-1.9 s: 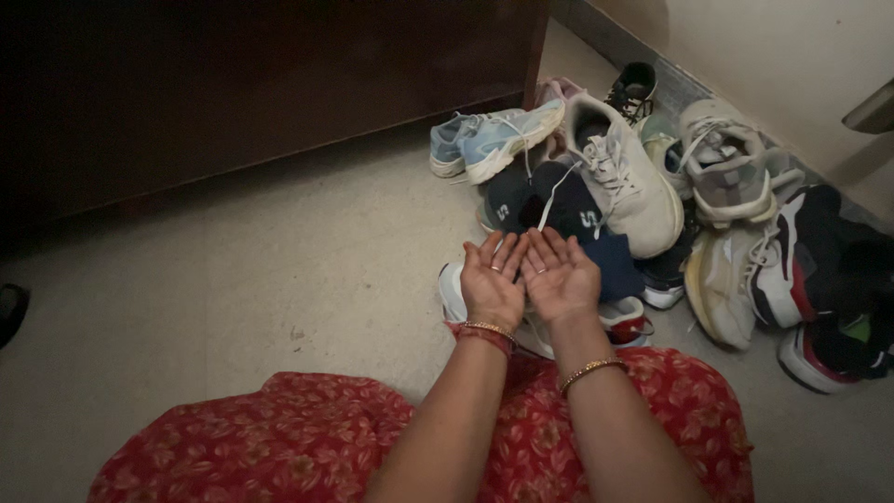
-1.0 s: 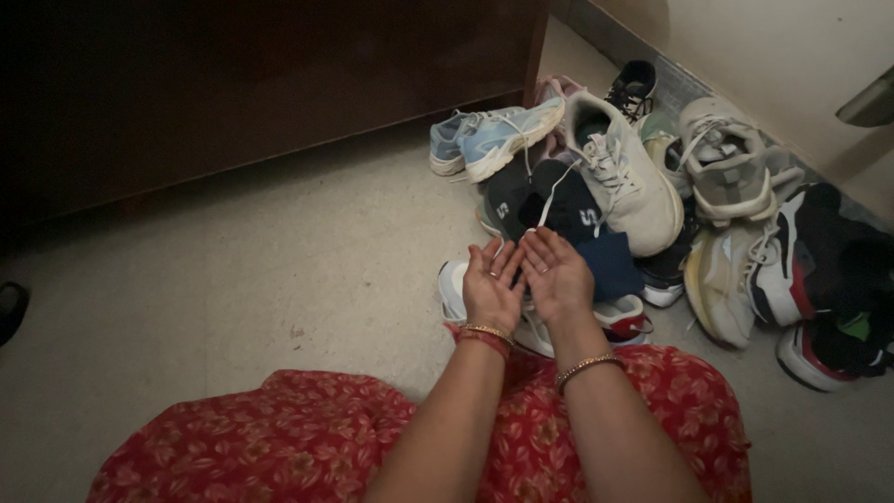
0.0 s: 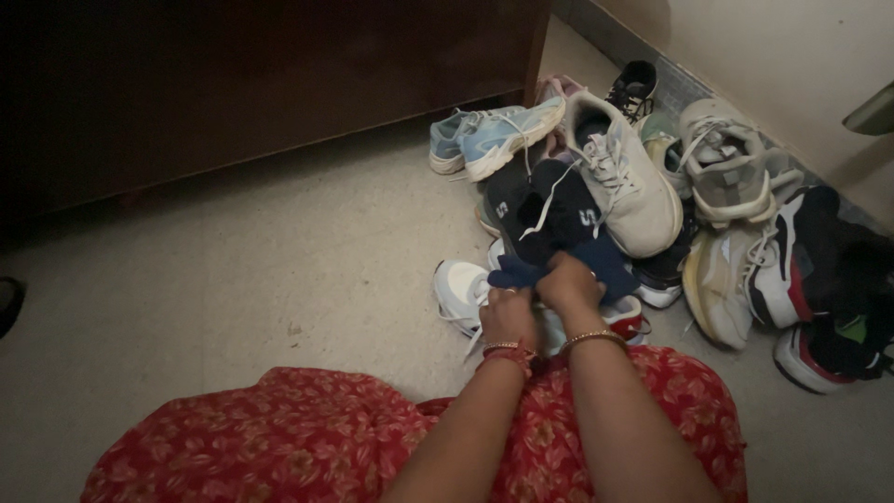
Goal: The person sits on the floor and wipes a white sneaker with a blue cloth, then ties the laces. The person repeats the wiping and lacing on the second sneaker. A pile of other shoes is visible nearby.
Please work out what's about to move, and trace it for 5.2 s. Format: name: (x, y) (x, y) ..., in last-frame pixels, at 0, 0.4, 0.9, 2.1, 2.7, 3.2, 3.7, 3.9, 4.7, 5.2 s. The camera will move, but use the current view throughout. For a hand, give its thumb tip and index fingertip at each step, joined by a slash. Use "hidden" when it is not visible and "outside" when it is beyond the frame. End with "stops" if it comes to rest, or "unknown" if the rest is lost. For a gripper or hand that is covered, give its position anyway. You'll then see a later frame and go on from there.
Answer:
white sneaker with red heel: (497, 310) (472, 311) (433, 305) (449, 299) (435, 284) (450, 278) (449, 278) (450, 290) (443, 285) (442, 285)
dark blue cloth: (573, 268) (547, 289) (491, 313) (482, 290) (476, 318) (481, 285) (482, 317) (488, 281) (484, 304) (466, 300)
left hand: (525, 306)/(527, 298) (485, 305)/(490, 297) (453, 297)/(448, 282) (442, 280)/(439, 298) (430, 274)/(435, 285) (455, 273)/(449, 291) (455, 276)/(429, 268) (455, 285)/(429, 254) (446, 267)/(430, 278) (447, 276)/(430, 281)
right hand: (543, 283)/(550, 264) (509, 296)/(518, 288) (476, 311)/(480, 303) (486, 280)/(494, 273) (468, 300)/(465, 296) (481, 268)/(489, 256) (478, 289)/(478, 282) (493, 263)/(501, 246) (491, 272)/(489, 266) (464, 285)/(463, 266)

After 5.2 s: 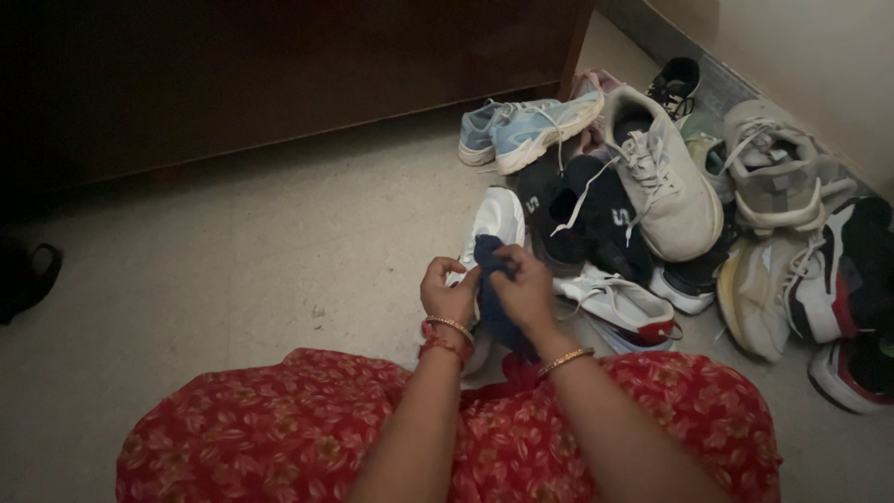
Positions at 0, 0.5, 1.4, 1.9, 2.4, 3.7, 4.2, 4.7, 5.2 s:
white sneaker with red heel: (483, 272) (476, 276) (472, 277) (469, 276) (464, 295) (455, 325) (461, 317) (453, 321) (455, 328)
dark blue cloth: (497, 291) (521, 260) (517, 270) (518, 271) (509, 303) (514, 326) (514, 307) (509, 315) (503, 323)
left hand: (478, 266)/(461, 270) (484, 278)/(468, 281) (479, 280)/(464, 284) (479, 277)/(466, 280) (474, 299)/(467, 296) (488, 315)/(488, 291) (486, 305)/(490, 301) (479, 301)/(478, 281) (468, 312)/(459, 289)
right hand: (495, 276)/(495, 257) (533, 251)/(543, 231) (521, 254)/(530, 231) (533, 254)/(542, 240) (513, 274)/(512, 259) (502, 297)/(504, 283) (514, 277)/(522, 267) (501, 272)/(507, 259) (487, 287)/(480, 277)

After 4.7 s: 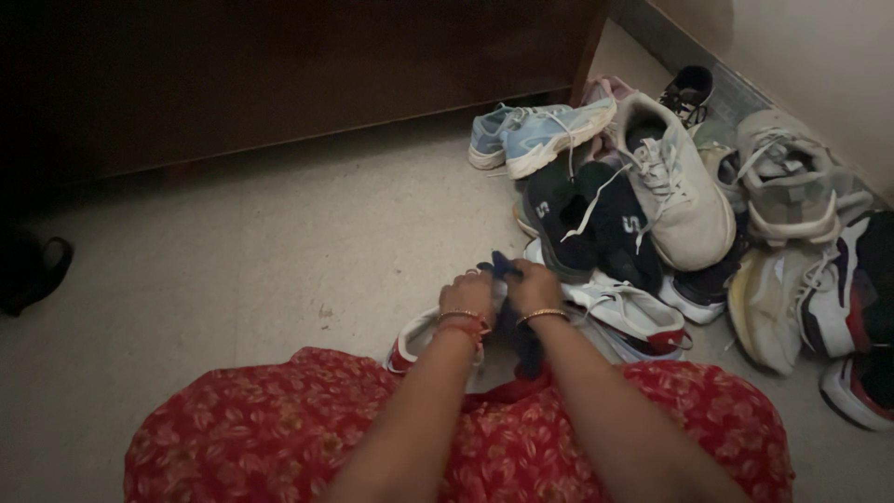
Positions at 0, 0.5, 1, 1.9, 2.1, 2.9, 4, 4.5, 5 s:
dark blue cloth: (514, 317) (508, 325) (502, 321) (497, 321) (504, 326) (499, 319) (491, 327) stops
left hand: (485, 303)/(484, 282) (474, 313)/(465, 290) (477, 325)/(465, 302) (469, 318)/(477, 307) (469, 313)/(473, 294) (466, 318)/(470, 294) (458, 295)/(438, 303) (439, 273)/(432, 303) (447, 294)/(434, 310)
right hand: (507, 275)/(513, 261) (493, 289)/(486, 279) (502, 276)/(496, 266) (477, 287)/(477, 279) (476, 284)/(475, 281) (489, 272)/(488, 260) (493, 284)/(490, 274) (472, 298)/(468, 285) (488, 289)/(486, 276)

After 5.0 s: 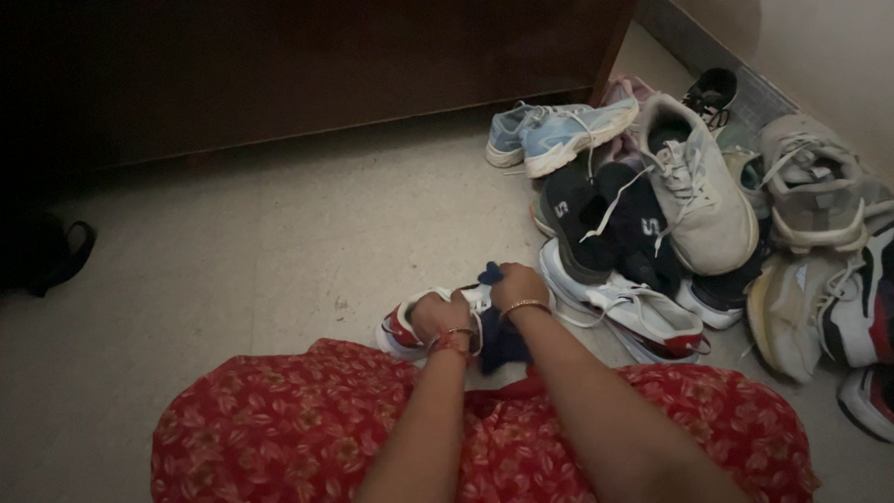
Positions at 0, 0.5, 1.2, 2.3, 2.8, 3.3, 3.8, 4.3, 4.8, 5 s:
white sneaker with red heel: (464, 313) (467, 304) (475, 297) (474, 302) stops
dark blue cloth: (497, 327) (495, 318) (479, 324) (479, 324) (484, 326) (484, 325) (476, 331) (474, 331) (480, 331) (473, 332)
left hand: (459, 291)/(446, 307) (460, 285)/(456, 293) (469, 301)/(461, 299) (466, 298)/(460, 310) (467, 304)/(462, 319) (469, 308)/(457, 330) (468, 310)/(462, 305) (453, 297)/(462, 319) (457, 301)/(456, 332) (441, 298)/(458, 327)
right hand: (500, 287)/(498, 274) (491, 272)/(493, 258) (481, 275)/(483, 272) (480, 281)/(488, 270) (491, 284)/(498, 271) (494, 272)/(501, 264) (465, 291)/(470, 278) (466, 295)/(474, 285) (487, 285)/(495, 278) (467, 294)/(472, 284)

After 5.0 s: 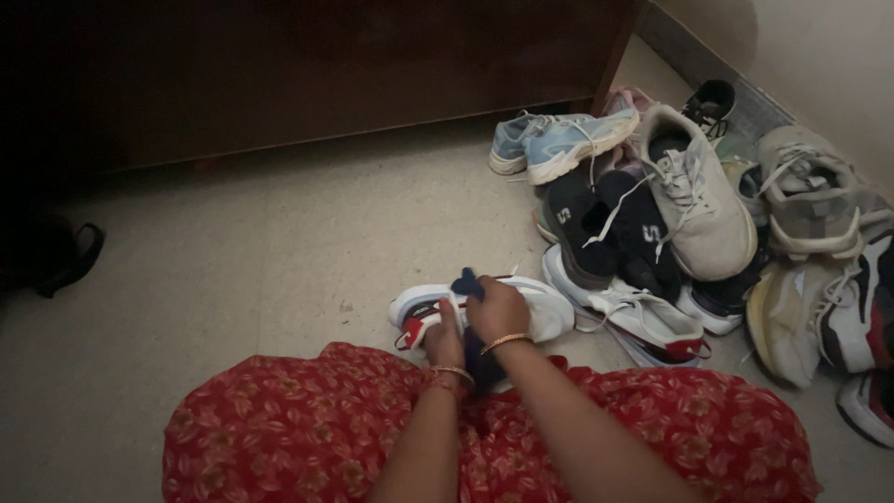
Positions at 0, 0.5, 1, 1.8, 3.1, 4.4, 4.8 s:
dark blue cloth: (476, 335) (481, 335) (474, 334) (480, 332) (457, 346) (459, 344) (466, 339)
left hand: (444, 301)/(461, 330) (455, 303)/(459, 332) (435, 302)/(451, 337) (446, 305)/(461, 328) (413, 313)/(431, 323) (413, 310)/(443, 301) (417, 307)/(444, 308)
right hand: (471, 297)/(476, 288) (485, 291)/(497, 286) (472, 291)/(483, 283) (488, 287)/(497, 281) (448, 311)/(449, 301) (455, 306)/(455, 297) (466, 300)/(475, 283)

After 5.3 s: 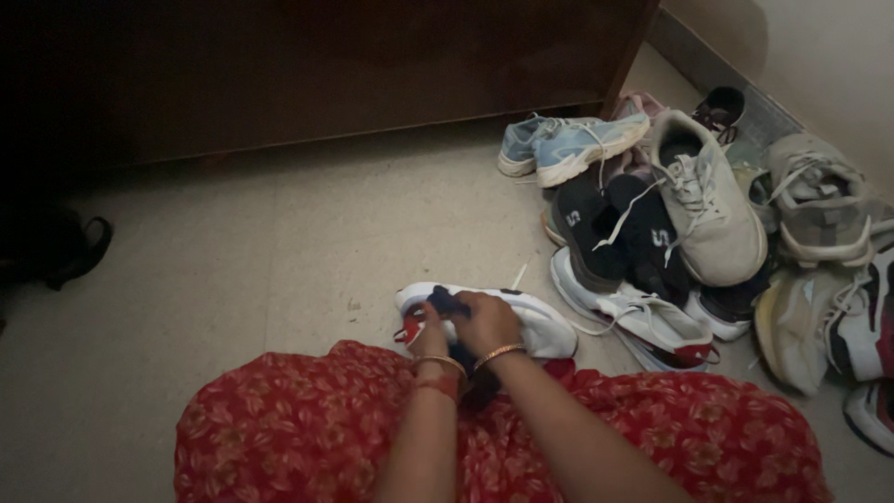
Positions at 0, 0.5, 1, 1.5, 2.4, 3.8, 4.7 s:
white sneaker with red heel: (485, 321) (477, 295) (491, 296) (493, 293) (479, 262) (490, 264) (493, 266)
dark blue cloth: (464, 348) (467, 317) (481, 310) (456, 293) (489, 274) (488, 278) (506, 275)
left hand: (426, 300)/(422, 312) (433, 286)/(446, 280) (422, 282)/(450, 269) (412, 279)/(451, 272) (467, 251)/(468, 240) (439, 245)/(469, 242) (490, 261)/(486, 245)
right hand: (453, 315)/(454, 302) (465, 289)/(473, 275) (486, 273)/(498, 260) (466, 304)/(462, 281) (501, 251)/(509, 239) (497, 262)/(503, 251) (518, 246)/(526, 236)

